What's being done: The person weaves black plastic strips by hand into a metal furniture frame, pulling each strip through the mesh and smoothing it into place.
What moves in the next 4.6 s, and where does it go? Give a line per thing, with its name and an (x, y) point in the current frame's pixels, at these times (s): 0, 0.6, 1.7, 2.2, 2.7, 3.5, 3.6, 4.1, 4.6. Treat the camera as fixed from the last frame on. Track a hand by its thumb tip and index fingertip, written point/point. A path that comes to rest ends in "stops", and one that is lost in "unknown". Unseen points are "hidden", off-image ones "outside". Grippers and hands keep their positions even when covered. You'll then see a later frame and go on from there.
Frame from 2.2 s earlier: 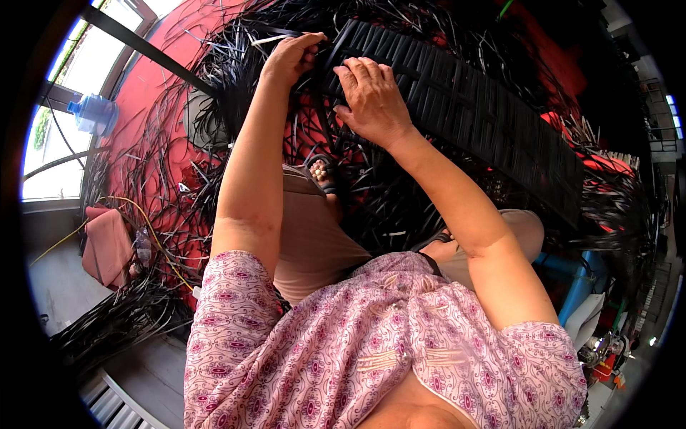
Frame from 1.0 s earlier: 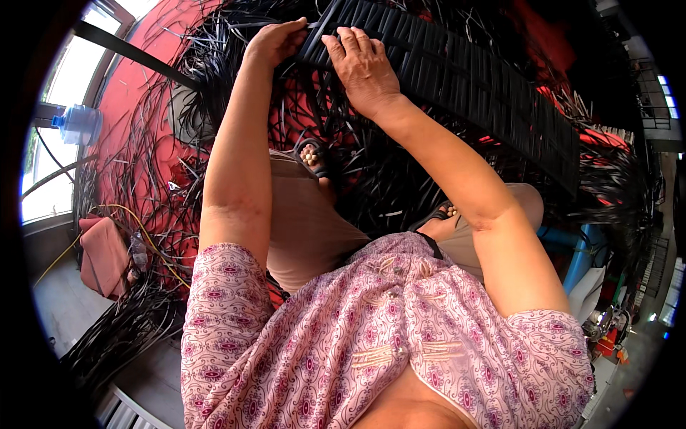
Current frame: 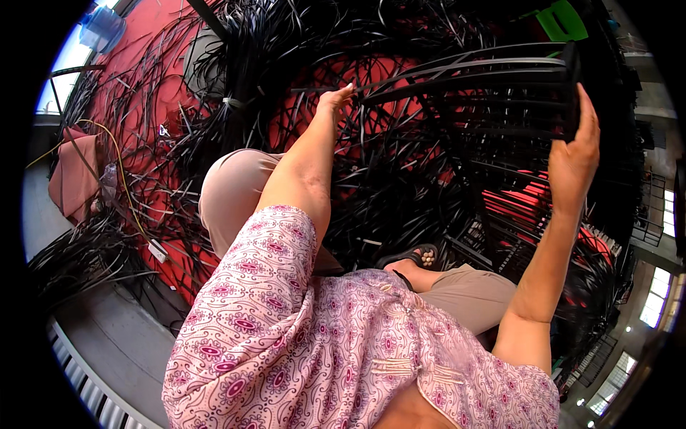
metal furniture frame woven with black strips: (504, 134) (509, 147) (506, 177) (529, 198) (530, 204) (531, 203) (530, 204) (530, 203) (529, 208)
black plastic weaving strip: (450, 68) (468, 89) hidden hidden hidden hidden hidden hidden hidden
left hand: (353, 86)/(352, 93) (361, 96)/(359, 99) (432, 30)/(434, 31) (504, 197)/(509, 177) (489, 214)/(506, 187) (500, 224)/(519, 199) (500, 224)/(518, 200) (501, 225)/(521, 199) (495, 230)/(510, 215)
right hand: (568, 127)/(583, 85) (580, 161)/(604, 123) (385, 100)/(397, 73) (492, 221)/(512, 213) (507, 229)/(528, 219) (501, 224)/(524, 220) (500, 224)/(524, 220) (500, 224)/(527, 216) (495, 227)/(514, 225)

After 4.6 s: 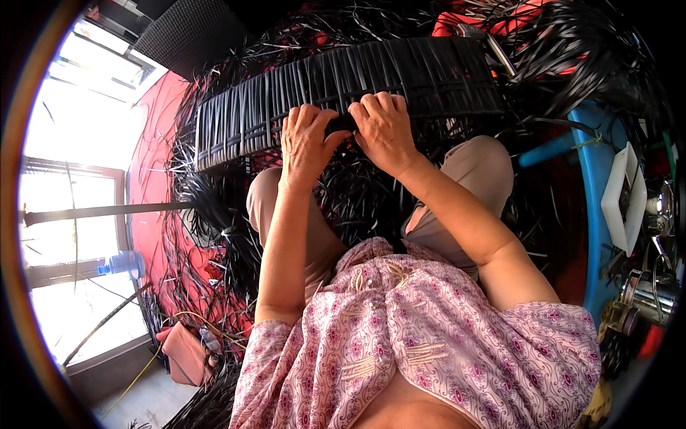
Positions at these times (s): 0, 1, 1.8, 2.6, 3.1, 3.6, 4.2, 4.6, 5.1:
metal furniture frame woven with black strips: (348, 88) (354, 85) (329, 92) (310, 103) (318, 89) (298, 112) (295, 116) (286, 122) (292, 123)
black plastic weaving strip: hidden hidden hidden hidden hidden (195, 190) (198, 193) (200, 197) (199, 203)
left hand: (347, 134)/(335, 115) (421, 122)/(420, 96) (291, 150)/(278, 120) (249, 162)/(236, 146) (211, 141)/(214, 141) (198, 180)/(203, 166) (199, 185)/(208, 170) (202, 188)/(212, 174) (202, 192)/(211, 176)
right hand: (362, 128)/(356, 111) (434, 118)/(437, 93) (439, 113)/(444, 93) (452, 119)/(455, 102) (457, 119)/(461, 102) (459, 116)/(458, 95) (228, 187)/(220, 175) (227, 188)/(223, 181) (231, 196)/(221, 186)

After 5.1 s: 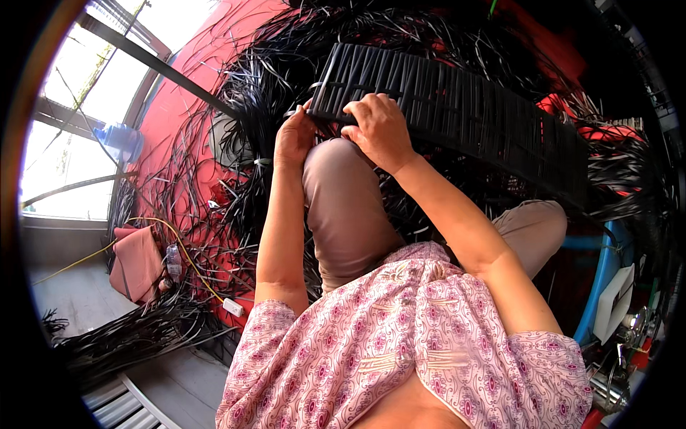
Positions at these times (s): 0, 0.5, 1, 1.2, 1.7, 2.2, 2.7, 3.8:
metal furniture frame woven with black strips: (456, 107) (462, 112) (459, 111) (454, 107) (446, 108) (433, 106) (439, 107) (467, 118)
black plastic weaving strip: (293, 113) (294, 113) (294, 112) (292, 112) (294, 110) (279, 115) (284, 112) (305, 114)
left hand: (301, 104)/(320, 96) (302, 107)/(319, 99) (302, 105)/(321, 97) (301, 104)/(319, 95) (302, 103)/(320, 97) (298, 104)/(311, 105) (299, 103)/(310, 104) (368, 131)/(369, 108)
right hand: (352, 128)/(356, 112) (395, 136)/(401, 125) (394, 134)/(399, 129) (372, 131)/(378, 116) (349, 122)/(352, 110) (345, 121)/(349, 113) (348, 124)/(354, 114) (404, 137)/(414, 132)

